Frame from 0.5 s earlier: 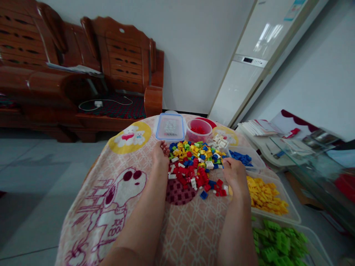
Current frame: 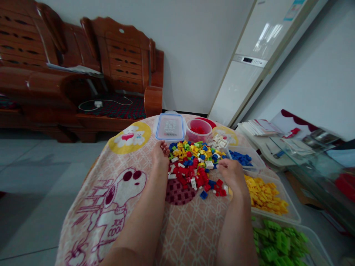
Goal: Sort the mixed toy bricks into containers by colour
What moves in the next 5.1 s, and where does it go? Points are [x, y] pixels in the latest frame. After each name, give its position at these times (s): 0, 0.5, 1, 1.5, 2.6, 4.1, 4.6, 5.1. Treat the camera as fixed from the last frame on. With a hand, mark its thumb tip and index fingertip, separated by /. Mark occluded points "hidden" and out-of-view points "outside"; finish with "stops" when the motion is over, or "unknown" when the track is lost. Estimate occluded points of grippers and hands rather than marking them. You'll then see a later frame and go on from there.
blue brick: [212, 184] [211, 184] [216, 168] [239, 158] hidden hidden hidden hidden
blue brick: hidden hidden hidden hidden hidden [190, 158] [202, 154] [244, 158]
left hand: [162, 142]/[163, 142] [162, 142]/[163, 142] [162, 142]/[163, 142] [163, 142]/[163, 142] [215, 198]/[216, 198] [176, 143]/[177, 144] stops
right hand: [219, 166]/[217, 164] [213, 178]/[210, 177] [215, 163]/[214, 164] [234, 159]/[239, 153] [240, 158]/[238, 153] [188, 160]/[188, 154] [199, 155]/[198, 151] [238, 159]/[247, 154]

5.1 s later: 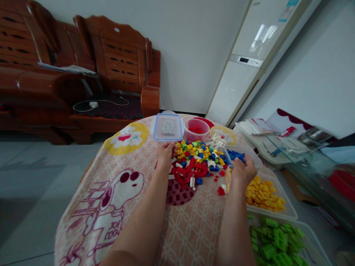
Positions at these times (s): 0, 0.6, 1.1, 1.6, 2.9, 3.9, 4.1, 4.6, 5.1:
small red brick: hidden hidden hidden hidden [193, 157] [194, 134] [192, 131] hidden hidden
left hand: [175, 143]/[176, 144] [176, 143]/[176, 144] [201, 167]/[202, 163] [198, 160]/[198, 163] [194, 160]/[193, 158] [193, 135]/[189, 135] [193, 132]/[192, 128] [187, 140]/[188, 139] [190, 152]/[192, 153]
right hand: [236, 158]/[244, 153] [204, 163]/[203, 163] [216, 157]/[214, 154] stops

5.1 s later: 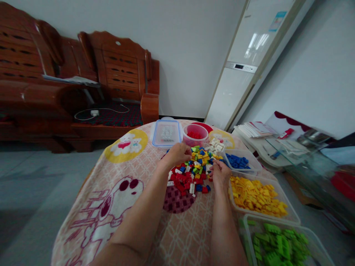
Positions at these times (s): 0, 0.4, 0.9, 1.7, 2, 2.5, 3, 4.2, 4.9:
pile of mixed toy bricks: [191, 169] [191, 169] [191, 169] [192, 170] [191, 170] [190, 175] [190, 174] [191, 175] [190, 179]
left hand: [189, 158]/[191, 158] [186, 148]/[189, 148] [191, 151]/[192, 149] [194, 151]/[191, 152] [194, 152]/[192, 154] [191, 150]/[193, 153] [190, 152]/[190, 153] unknown
right hand: [214, 163]/[212, 160] [214, 162]/[211, 160] [219, 161]/[217, 158] [200, 149]/[199, 147] [197, 152]/[197, 152] [198, 161]/[198, 161] [192, 151]/[192, 152] [192, 152]/[191, 153] [199, 152]/[197, 155]

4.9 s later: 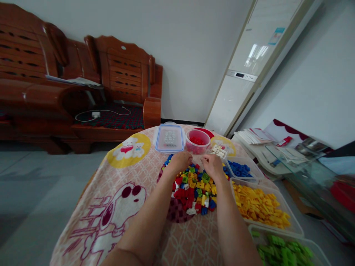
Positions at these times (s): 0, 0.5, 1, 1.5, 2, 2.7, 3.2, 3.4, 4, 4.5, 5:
round pink plastic tub: [197, 140] [197, 141] [194, 149] stops
long red brick: hidden hidden hidden [213, 173] [213, 173] [213, 173] [213, 173] [213, 173] [210, 159] [191, 149] hidden
left hand: [192, 160]/[192, 163] [178, 153]/[184, 152] [172, 151]/[177, 151] [175, 156]/[179, 155] [183, 163]/[181, 162] [189, 150]/[190, 148] [200, 157]/[202, 157] [212, 168]/[214, 167] [208, 163]/[210, 159] [192, 150]/[193, 144] [196, 152]/[196, 155]
right hand: [202, 159]/[200, 162] [196, 152]/[193, 147] [196, 158]/[193, 156] [223, 168]/[220, 163] [221, 170]/[217, 166] [227, 174]/[227, 167] [228, 174]/[226, 168] [229, 176]/[226, 170] [226, 180]/[225, 175] stops

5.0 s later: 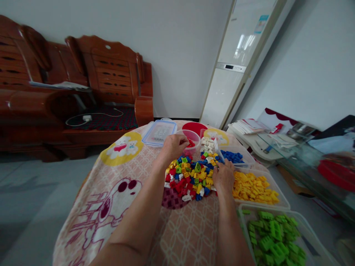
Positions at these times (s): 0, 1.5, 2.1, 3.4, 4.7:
left hand: [187, 144]/[188, 147] [184, 147]/[182, 138] [188, 158]/[191, 156] [186, 166]/[187, 168] [191, 179]/[195, 175]

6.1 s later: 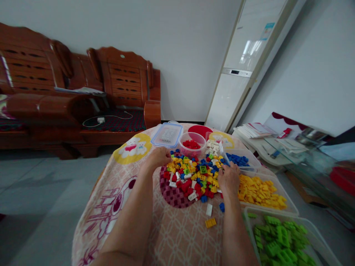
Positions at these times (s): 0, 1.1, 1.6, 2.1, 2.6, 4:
left hand: [170, 160]/[169, 163] [171, 168]/[174, 169] [181, 172]/[186, 173] [184, 175]/[186, 172] [186, 176]/[187, 173] [192, 163]/[192, 164]

